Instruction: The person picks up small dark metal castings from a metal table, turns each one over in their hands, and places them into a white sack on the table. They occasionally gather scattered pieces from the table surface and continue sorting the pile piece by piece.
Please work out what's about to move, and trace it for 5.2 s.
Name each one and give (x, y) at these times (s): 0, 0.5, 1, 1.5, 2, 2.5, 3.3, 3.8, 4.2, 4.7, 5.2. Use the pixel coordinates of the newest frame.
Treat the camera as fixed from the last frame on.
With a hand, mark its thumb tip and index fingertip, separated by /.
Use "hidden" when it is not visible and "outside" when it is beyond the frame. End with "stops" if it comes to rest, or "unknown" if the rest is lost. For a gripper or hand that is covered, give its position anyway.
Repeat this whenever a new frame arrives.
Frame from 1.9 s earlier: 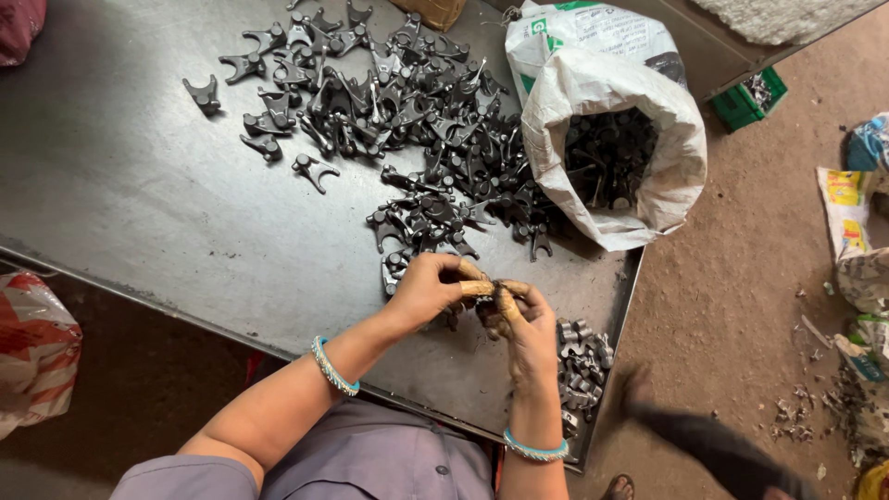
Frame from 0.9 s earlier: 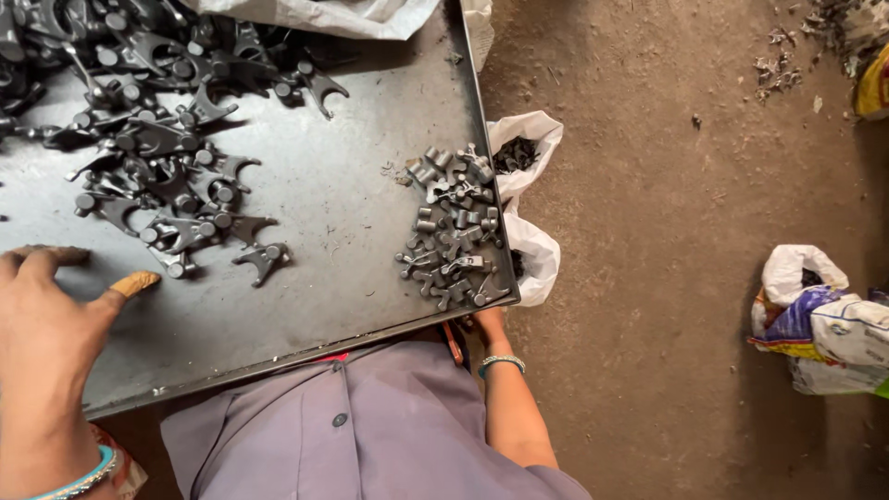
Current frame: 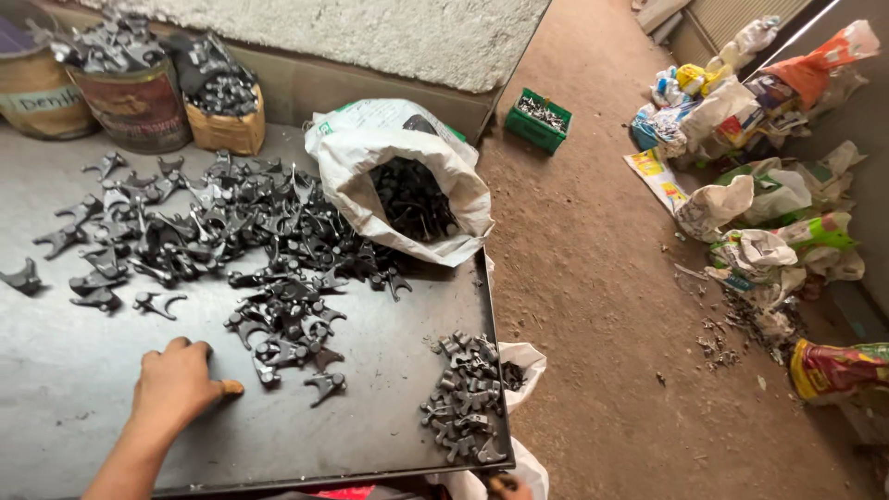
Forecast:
dark forked metal casting: (22, 279) (22, 279) (22, 279) (22, 279) (22, 279) (22, 279) (22, 279) outside hidden hidden hidden
dark forked metal casting: (157, 304) (157, 304) (157, 304) (157, 304) (157, 304) (157, 304) (157, 304) (157, 304) (157, 304) (167, 344) hidden
dark forked metal casting: (325, 386) (325, 386) (325, 386) hidden hidden hidden hidden hidden hidden (309, 389) (348, 378)
left hand: (242, 387)/(204, 357) (292, 410)/(242, 330) (291, 401)/(249, 323) (267, 382)/(221, 311) (251, 363)/(200, 295) (259, 379)/(219, 306) (337, 397)/(307, 346) (78, 291)/(50, 194) (83, 263)/(93, 218) (180, 329)/(196, 279) (254, 357)/(234, 327)
right hand: (480, 458)/(479, 442) (472, 370)/(483, 352) (339, 416)/(345, 379) (413, 415)/(420, 403) (398, 411)/(402, 397) (411, 404)/(414, 388) (342, 335)/(343, 316) (321, 351)/(318, 329) unknown

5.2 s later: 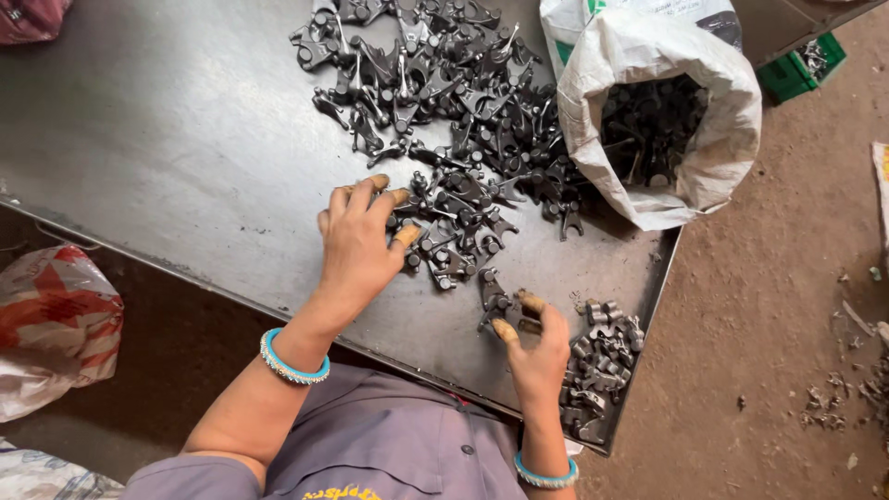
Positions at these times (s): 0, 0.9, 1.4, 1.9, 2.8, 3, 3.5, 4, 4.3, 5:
white woven sack: (653, 111) (653, 111) (653, 111) (653, 111) (653, 111) (653, 111) (653, 111) (653, 111) (665, 97) outside
handful of dark metal castings: hidden (465, 310) (443, 291) (410, 301) (455, 292) (445, 291) (452, 292) (471, 295) (645, 135) hidden
dark forked metal casting: hidden hidden hidden hidden hidden hidden (494, 307) (543, 310) hidden hidden
left hand: (415, 234)/(408, 197) (455, 275)/(477, 286) (429, 255)/(455, 267) (430, 294)/(433, 261) (455, 249)/(479, 269) (445, 253)/(471, 263) (437, 255)/(463, 264) (463, 256)/(488, 273) (656, 128)/(639, 104) outside
right hand: (497, 321)/(527, 299) (495, 312)/(510, 290) (493, 287)/(497, 265) (494, 293)/(498, 277) (498, 271)/(512, 245) (522, 262)/(533, 242) (486, 310)/(494, 292) (573, 306)/(562, 305) (678, 195)/(687, 193) (815, 35)/(798, 32)

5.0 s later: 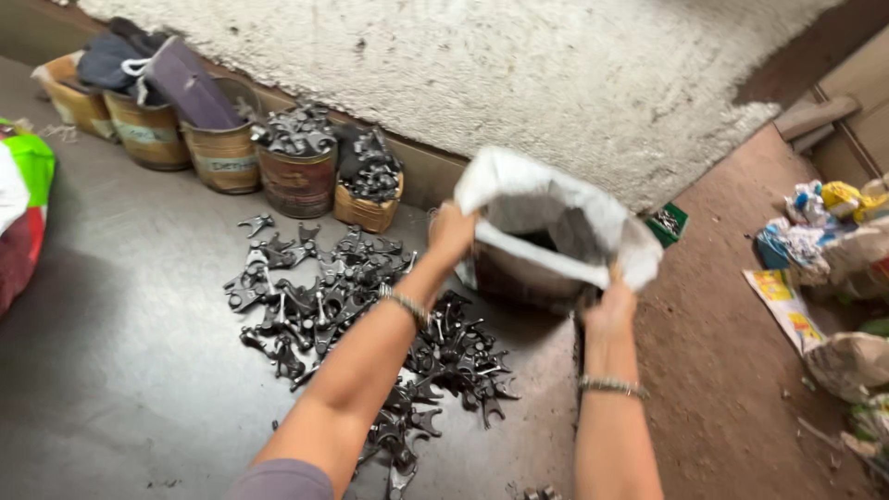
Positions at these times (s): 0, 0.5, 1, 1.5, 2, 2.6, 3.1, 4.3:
white woven sack: (549, 233) (527, 298) (503, 323) stops
left hand: (488, 195)/(475, 202) (466, 274)/(426, 292) outside/(308, 386) (366, 486)/(364, 396) outside/(366, 449) (400, 498)/outside outside (383, 480)/outside
right hand: (618, 244)/(609, 242) (542, 352)/(533, 358) (427, 380)/(456, 358) outside/(426, 489) outside outside outside outside

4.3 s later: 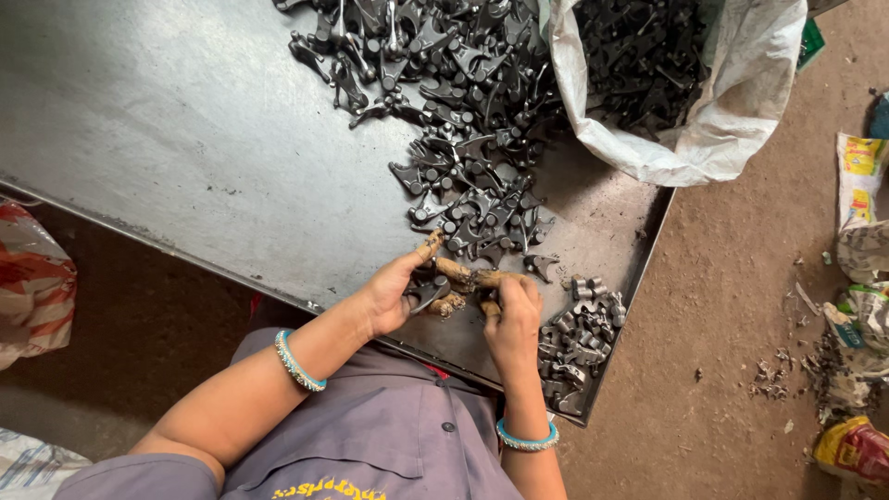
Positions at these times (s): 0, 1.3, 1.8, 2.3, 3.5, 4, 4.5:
handful of dark metal castings: (426, 290) (436, 283) (458, 298) (448, 259) hidden hidden hidden
dark forked metal casting: hidden hidden hidden (533, 268) (508, 286) hidden hidden
handful of dark metal castings: hidden hidden hidden hidden hidden (471, 275) (465, 258)
left hand: (438, 236)/(458, 260) (442, 236)/(465, 263) (461, 248)/(488, 277) (456, 208)/(492, 234) (537, 190)/(545, 197) (471, 232)/(495, 250) (468, 210)/(489, 228)
right hand: (493, 304)/(492, 284) (481, 280)/(517, 260) (499, 294)/(519, 271) (531, 278)/(553, 263) (494, 294)/(513, 275) (514, 262)/(533, 239) (544, 274)/(558, 256)

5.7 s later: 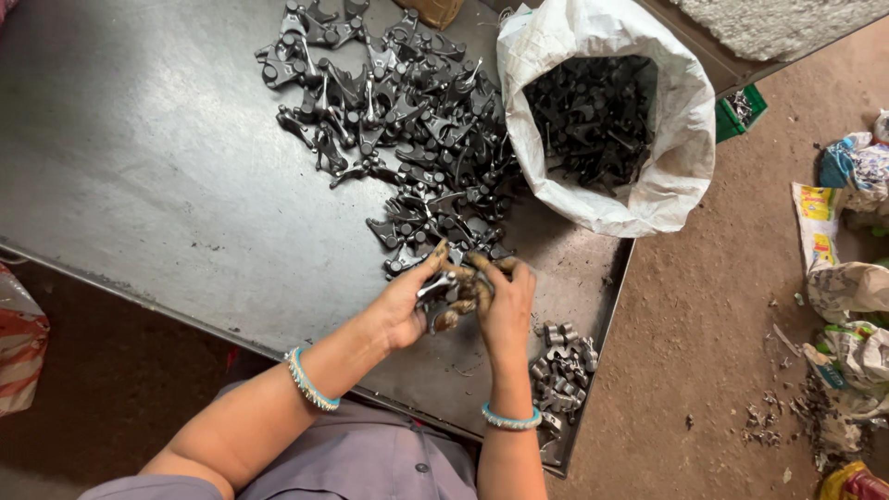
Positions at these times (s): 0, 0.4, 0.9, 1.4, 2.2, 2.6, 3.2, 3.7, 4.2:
handful of dark metal castings: (439, 293) (600, 137) hidden hidden hidden hidden hidden hidden hidden
handful of dark metal castings: hidden hidden (427, 287) (422, 296) (415, 312) (417, 302) (411, 300) (430, 321) (397, 299)
left hand: (437, 248)/(467, 272) (580, 107)/(585, 98) (418, 242)/(446, 266) (398, 277)/(389, 257) (442, 266)/(445, 289) (433, 257)/(458, 282) (421, 253)/(453, 276) (438, 275)/(466, 301) (407, 249)/(436, 272)
right hand: (480, 285)/(476, 259) (473, 331)/(486, 305) (467, 297)/(483, 276) (466, 331)/(475, 315) (463, 322)/(493, 299) (526, 323)/(531, 311) (487, 322)/(498, 304) (482, 307)/(485, 291) (479, 324)/(490, 312)

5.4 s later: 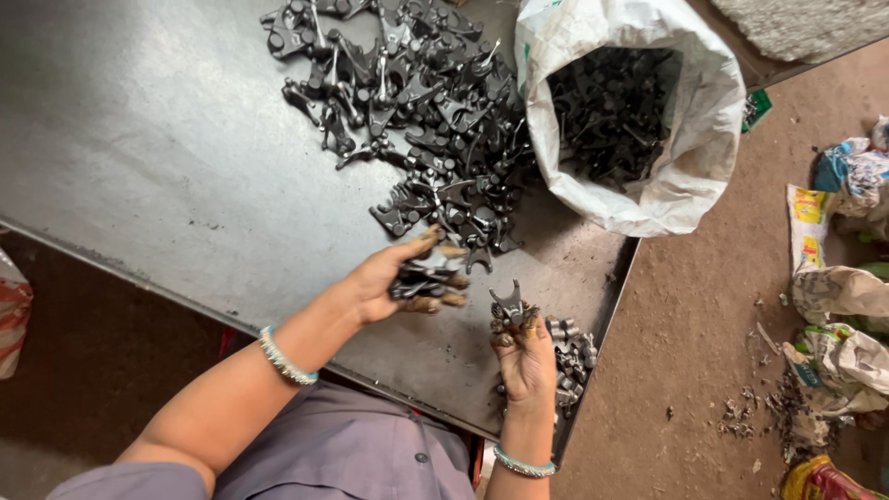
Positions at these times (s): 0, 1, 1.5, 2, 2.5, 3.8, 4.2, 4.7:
handful of dark metal castings: hidden hidden hidden (414, 283) (429, 296) (408, 279) (417, 285) (400, 268)
left hand: (431, 230)/(467, 250) (405, 263)/(405, 197) (449, 295)/(447, 246) (423, 230)/(445, 254) (439, 250)/(461, 269) (418, 231)/(436, 256) (425, 230)/(456, 256) (403, 226)/(433, 241)
right hand: (530, 310)/(522, 301) (490, 313)/(510, 306) (534, 318)/(525, 313) (476, 280)/(487, 252) (488, 310)/(494, 284) (458, 304)/(467, 287) (490, 277)/(487, 269) (477, 294)/(489, 280)

